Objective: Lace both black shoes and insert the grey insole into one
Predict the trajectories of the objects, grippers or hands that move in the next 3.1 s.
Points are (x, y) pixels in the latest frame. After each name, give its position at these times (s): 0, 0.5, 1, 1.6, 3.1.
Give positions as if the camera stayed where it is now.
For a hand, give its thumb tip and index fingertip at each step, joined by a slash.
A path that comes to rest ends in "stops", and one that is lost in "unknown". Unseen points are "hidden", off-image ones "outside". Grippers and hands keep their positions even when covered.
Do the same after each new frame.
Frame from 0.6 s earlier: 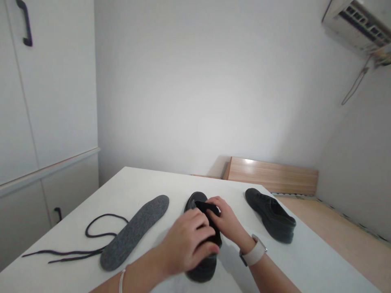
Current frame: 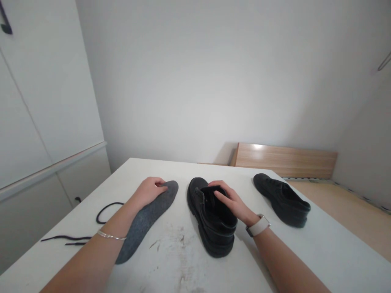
black leather shoe: (211, 217) (221, 222) stops
grey felt insole: (145, 220) (187, 237) (204, 235) (206, 235) (262, 210)
left hand: (168, 187)/(167, 187) (192, 190)/(189, 191) (196, 191)/(194, 199) (195, 192)/(193, 197) (212, 195)/(209, 191)
right hand: (215, 191)/(209, 187) (223, 186)/(216, 185) (215, 198)/(219, 207) (216, 198)/(218, 206) (248, 215)/(250, 215)

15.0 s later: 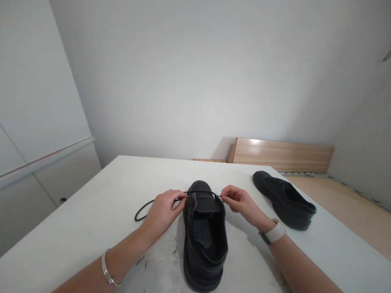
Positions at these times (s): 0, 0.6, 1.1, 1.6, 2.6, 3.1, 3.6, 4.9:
black shoelace: (194, 192) (195, 192) (194, 192) (204, 194) (210, 188) (211, 184) (202, 182) hidden
left hand: (186, 199)/(189, 200) (187, 199)/(191, 200) (188, 197)/(194, 197) (196, 198)/(198, 203) (214, 180)/(212, 182) (211, 174)/(210, 175) (187, 184)/(188, 185) (217, 205)/(212, 197)
right hand: (220, 196)/(222, 198) (219, 199)/(221, 200) (217, 197)/(216, 199) (218, 199)/(210, 200) (209, 181)/(211, 182) (212, 180)/(214, 176) (217, 175)/(213, 173) unknown

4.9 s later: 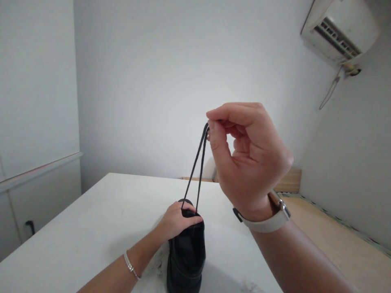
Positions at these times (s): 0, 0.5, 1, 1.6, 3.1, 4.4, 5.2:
black shoelace: (197, 171) (199, 183) (187, 210) (182, 212) (186, 213) (190, 211) (199, 197)
left hand: (201, 219)/(197, 212) (211, 163)/(210, 164) (135, 156)/(144, 158) (131, 184)/(133, 185) (174, 218)/(179, 217) (179, 214)/(184, 216) (209, 158)/(207, 159)
right hand: (219, 123)/(207, 123) (214, 131)/(211, 127) (250, 169)/(252, 169) (227, 196)/(228, 195) (198, 216)/(198, 218) (199, 213)/(195, 216) (210, 162)/(209, 164)

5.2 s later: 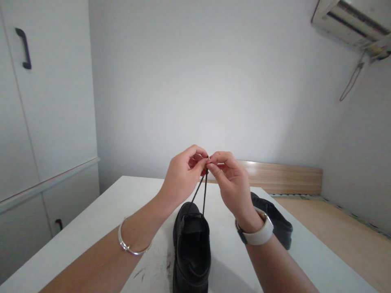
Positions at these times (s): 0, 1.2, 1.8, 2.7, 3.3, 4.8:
black shoelace: (200, 198) (193, 214) (192, 215) (194, 217) (196, 215) (205, 202)
left hand: (209, 160)/(208, 161) (160, 190)/(160, 191) (164, 204)/(164, 205) (180, 223)/(184, 227) (187, 224)/(191, 219) (210, 184)/(209, 182)
right hand: (210, 163)/(209, 165) (229, 199)/(228, 201) (226, 204)/(224, 204) (205, 221)/(205, 223) (205, 222)/(201, 217) (211, 179)/(211, 182)

